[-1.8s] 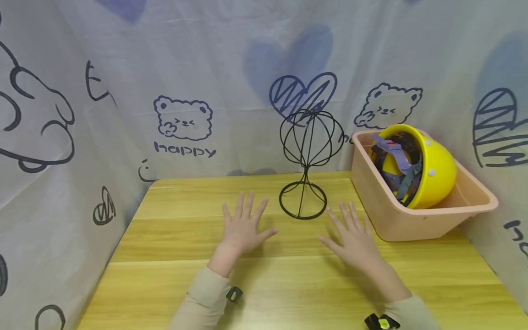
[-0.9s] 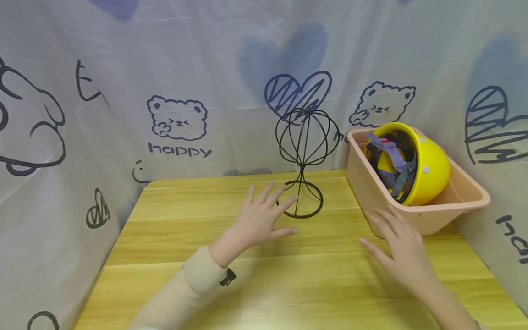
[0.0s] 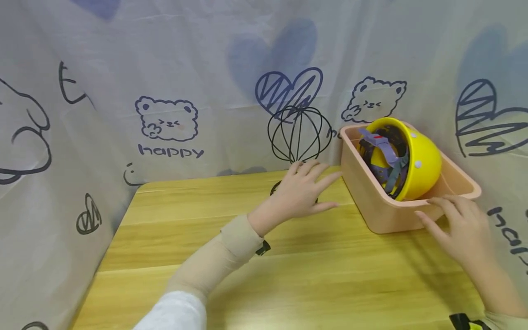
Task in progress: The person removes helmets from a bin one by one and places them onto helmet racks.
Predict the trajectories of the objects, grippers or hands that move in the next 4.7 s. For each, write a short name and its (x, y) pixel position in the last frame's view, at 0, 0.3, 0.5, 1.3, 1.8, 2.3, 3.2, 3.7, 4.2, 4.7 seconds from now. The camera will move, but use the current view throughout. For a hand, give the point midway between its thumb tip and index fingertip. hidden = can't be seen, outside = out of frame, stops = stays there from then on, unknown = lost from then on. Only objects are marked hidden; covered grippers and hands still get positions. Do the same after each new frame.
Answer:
yellow hard hat: (402, 159) (402, 159) (402, 159) (402, 159) (402, 159) (406, 160) (407, 163) (408, 163) (413, 161) (412, 153)
left hand: (334, 187) (353, 179) (364, 173) (381, 152) (383, 139) (389, 136) (396, 151) (394, 158) (395, 165) (393, 161)

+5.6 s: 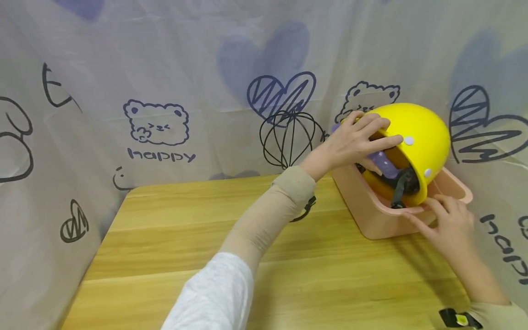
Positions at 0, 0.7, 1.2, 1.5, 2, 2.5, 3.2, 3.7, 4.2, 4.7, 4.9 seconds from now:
yellow hard hat: (402, 149) (398, 132) (386, 115) (376, 105) (361, 88) (346, 84) (319, 83) (311, 90) (301, 104) (296, 114) (296, 120)
left hand: (382, 158) (380, 145) (370, 132) (364, 123) (350, 108) (334, 105) (309, 107) (302, 112) (292, 126) (288, 139) (287, 144)

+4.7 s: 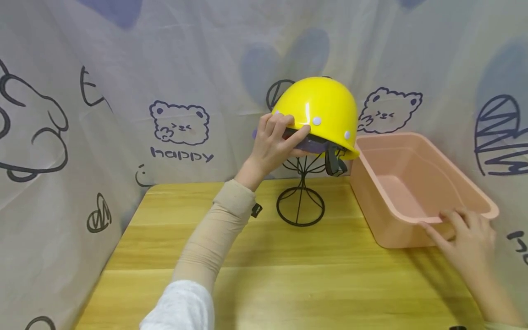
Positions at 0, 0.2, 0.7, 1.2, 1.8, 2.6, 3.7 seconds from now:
yellow hard hat: (315, 118) (315, 124) (310, 129) (308, 133) (308, 137) stops
left hand: (306, 143) (306, 147) (302, 160) (293, 177) (290, 185) (288, 192) (261, 200)
right hand: (421, 219) (421, 219) (421, 218) (421, 219) (421, 219) (420, 218) (411, 209)

